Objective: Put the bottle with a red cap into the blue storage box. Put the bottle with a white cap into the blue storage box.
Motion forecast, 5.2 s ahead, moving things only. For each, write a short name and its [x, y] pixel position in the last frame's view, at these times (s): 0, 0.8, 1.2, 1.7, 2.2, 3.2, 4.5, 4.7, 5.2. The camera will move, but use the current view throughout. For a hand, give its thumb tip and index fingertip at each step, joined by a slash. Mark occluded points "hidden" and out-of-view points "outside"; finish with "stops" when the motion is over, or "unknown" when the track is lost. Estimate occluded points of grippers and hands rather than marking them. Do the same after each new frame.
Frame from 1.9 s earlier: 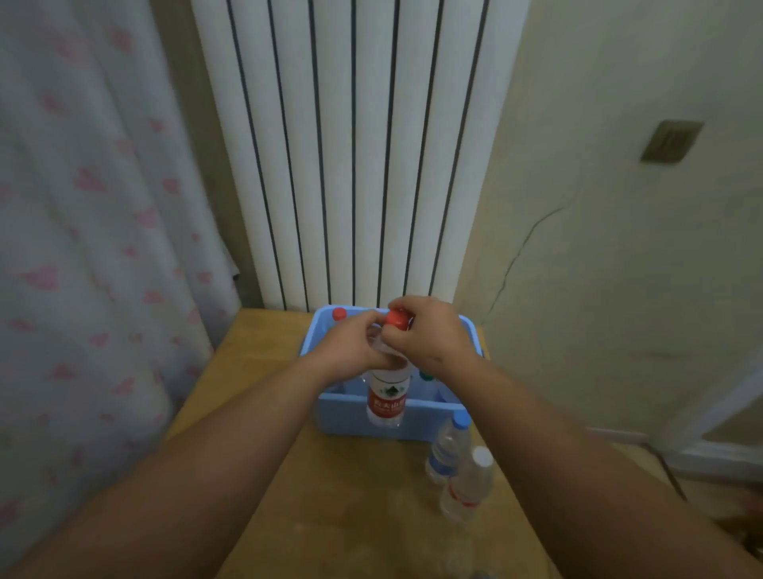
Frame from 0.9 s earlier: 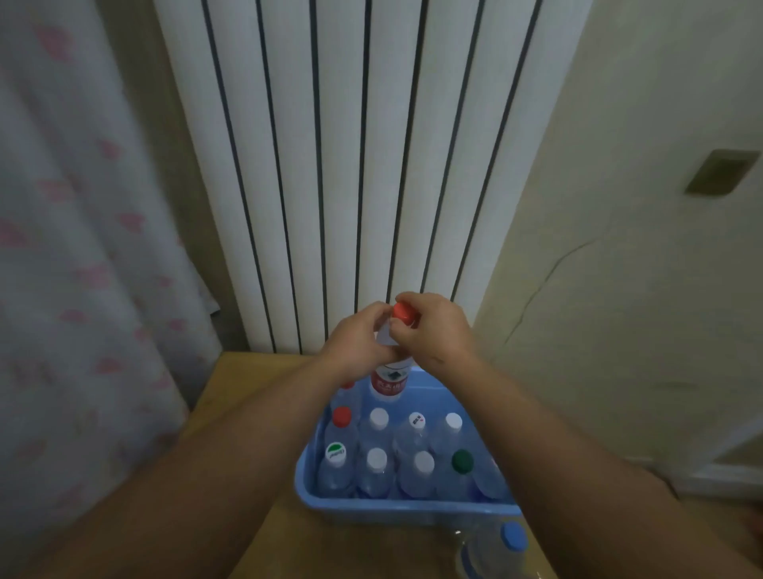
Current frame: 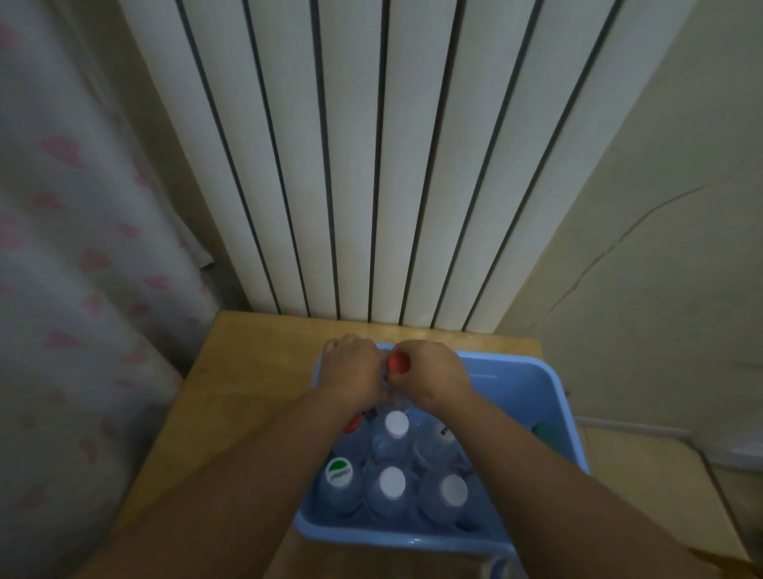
white-capped bottle with thin red label: outside outside outside outside outside outside [479, 389] [478, 372] [453, 377]
left hand: [392, 389]/[384, 370] [373, 386]/[378, 343] [393, 423]/[387, 368] [481, 556]/[470, 466] outside outside [508, 400]/[502, 333] [495, 381]/[491, 328] [468, 390]/[460, 352]
right hand: [388, 373]/[392, 369] [397, 367]/[400, 347] [408, 406]/[432, 352] [521, 557]/[535, 469] outside outside [520, 341]/[518, 281] [500, 331]/[498, 286] [462, 350]/[462, 326]

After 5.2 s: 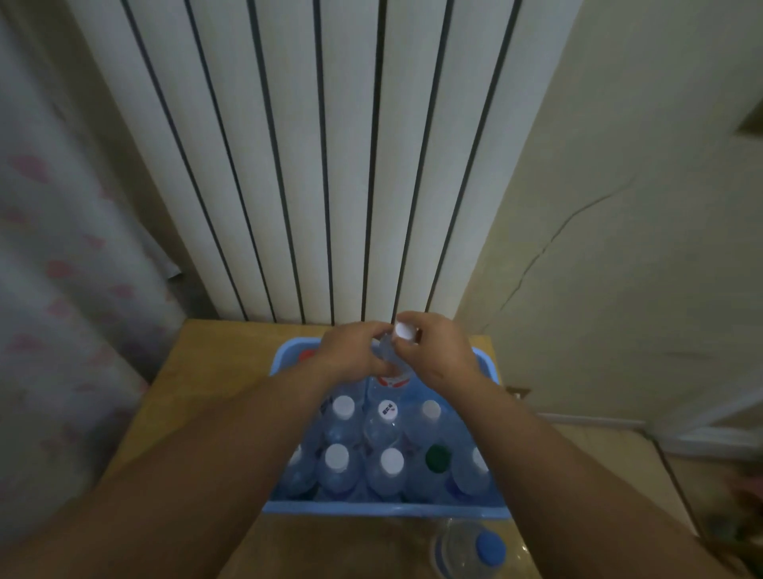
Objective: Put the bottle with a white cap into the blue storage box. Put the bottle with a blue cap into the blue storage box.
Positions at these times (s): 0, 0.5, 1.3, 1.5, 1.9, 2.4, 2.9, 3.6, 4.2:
white-capped bottle with thin red label: [395, 363] [383, 383] stops
blue-capped bottle with blue and white label: [467, 550] [467, 550] [467, 550] [467, 550] [467, 550] [467, 550] [468, 561] [466, 570] [457, 551]
left hand: [403, 371]/[400, 340] [382, 393]/[371, 372] [376, 381]/[376, 346] [381, 379]/[372, 345] [392, 425]/[382, 383] [435, 524]/[437, 475] [468, 576]/[465, 516] outside/[474, 526] [483, 552]/[464, 489]
right hand: [395, 335]/[397, 316] [378, 373]/[376, 363] [400, 369]/[397, 336] [400, 369]/[397, 335] [401, 420]/[416, 391] [460, 521]/[469, 467] [504, 569]/[493, 521] outside/[477, 557] [462, 502]/[460, 435]

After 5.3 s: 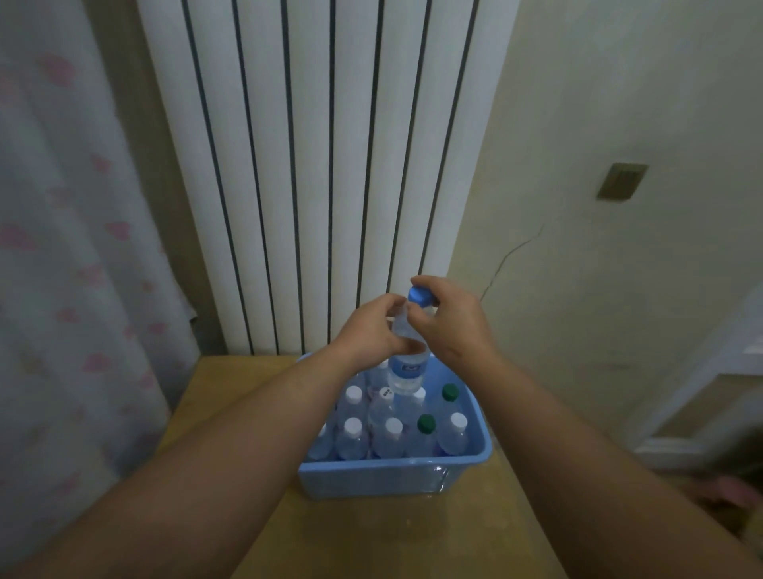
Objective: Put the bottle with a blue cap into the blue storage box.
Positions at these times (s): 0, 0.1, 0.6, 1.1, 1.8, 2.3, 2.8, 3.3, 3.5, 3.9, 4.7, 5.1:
blue-capped bottle with blue and white label: [410, 346] [412, 338] [420, 343] [411, 369] [414, 375] stops
left hand: [428, 344]/[411, 302] [431, 336]/[413, 296] [435, 340]/[423, 311] [416, 376]/[407, 363] [407, 381]/[402, 366] [410, 361]/[408, 345] [420, 413]/[418, 391] [453, 499]/[443, 461] [480, 567]/[462, 519] outside/[486, 578] outside [542, 563]/[516, 546]
right hand: [412, 301]/[414, 274] [415, 294]/[415, 269] [423, 307]/[422, 290] [412, 349]/[409, 337] [421, 370]/[413, 348] [427, 355]/[421, 337] [443, 417]/[449, 377] [487, 506]/[482, 448] [510, 563]/[502, 500] outside outside [536, 532]/[528, 502]

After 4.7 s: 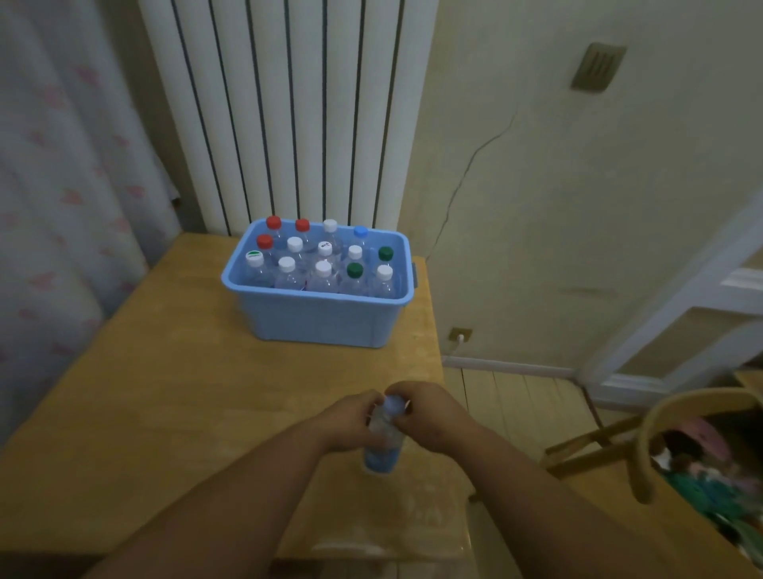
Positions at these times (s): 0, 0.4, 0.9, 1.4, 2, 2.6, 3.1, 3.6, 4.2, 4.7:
pale-blue-capped bottle with teal label: [385, 437] [390, 369] [354, 276] [327, 217] [386, 197] [387, 241] [385, 256] [383, 263] hidden hidden
left hand: [392, 447]/[389, 411] [400, 333]/[391, 334] [355, 253]/[359, 241] [328, 202]/[332, 179] [390, 192]/[386, 170] [391, 236]/[384, 229] [384, 254]/[376, 243] [379, 249]/[371, 244] [374, 233]/[375, 223] [332, 250]/[328, 246]
right hand: [396, 417]/[385, 396] [393, 301]/[400, 291] [348, 213]/[360, 197] [319, 164]/[335, 151] [381, 162]/[387, 149] [389, 218]/[387, 213] [383, 237]/[381, 236] [378, 251]/[383, 251] [377, 236]/[375, 237] [349, 253]/[352, 249]

